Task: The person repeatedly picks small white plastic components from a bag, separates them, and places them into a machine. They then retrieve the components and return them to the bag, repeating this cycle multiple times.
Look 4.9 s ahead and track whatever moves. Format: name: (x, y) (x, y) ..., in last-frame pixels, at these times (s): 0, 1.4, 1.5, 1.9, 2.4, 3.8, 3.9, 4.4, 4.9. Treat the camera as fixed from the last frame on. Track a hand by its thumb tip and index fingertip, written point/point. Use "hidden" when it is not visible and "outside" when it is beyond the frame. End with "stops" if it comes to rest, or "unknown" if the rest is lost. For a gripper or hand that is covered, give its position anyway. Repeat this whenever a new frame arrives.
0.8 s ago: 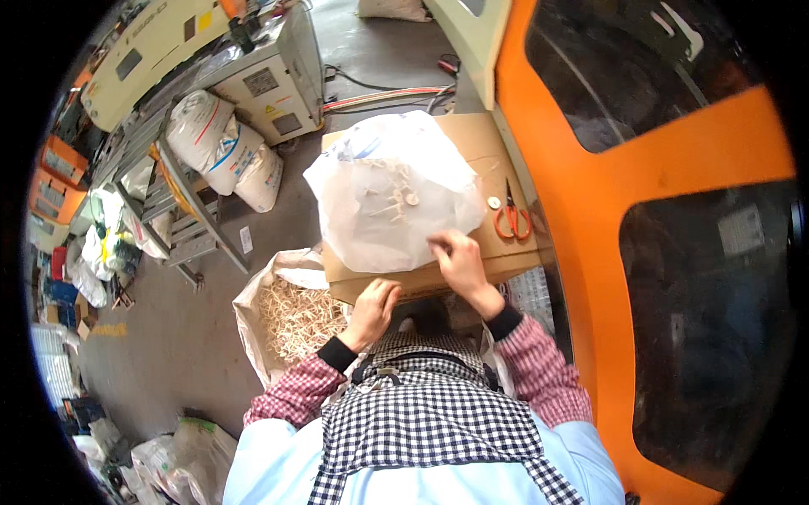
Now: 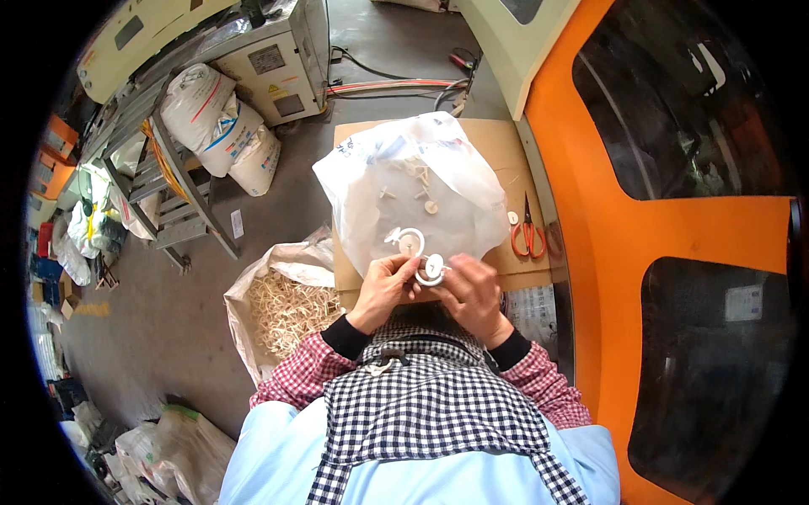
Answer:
white plastic molded piece with curved hooks and discs: (418, 258) (405, 226) (400, 230) (421, 246) (408, 269) (401, 275) (406, 278) (409, 278) (299, 290)
left hand: (417, 259)/(427, 266) (395, 262)/(403, 248) (393, 263)/(401, 249) (389, 258)/(387, 254) (397, 264)/(402, 265) (396, 272)/(401, 275) (400, 273)/(408, 277) (401, 300)/(398, 293) (315, 307)/(298, 295)
right hand: (448, 286)/(442, 269) (427, 218)/(432, 227) (422, 213)/(424, 205) (444, 253)/(427, 237) (439, 270)/(424, 264) (425, 275)/(418, 275) (427, 279)/(415, 272) (419, 269)/(422, 287) (422, 218)/(423, 241)

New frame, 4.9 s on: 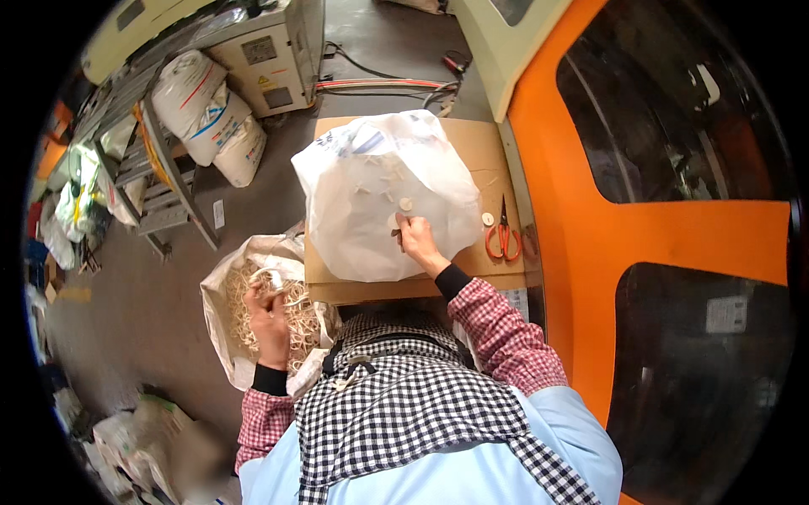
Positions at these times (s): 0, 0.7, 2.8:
left hand: (283, 298)/(267, 285) (269, 337)/(257, 332) (369, 301)/(385, 287)
right hand: (395, 214)/(395, 237) (498, 214)/(502, 213) (327, 306)/(316, 284)

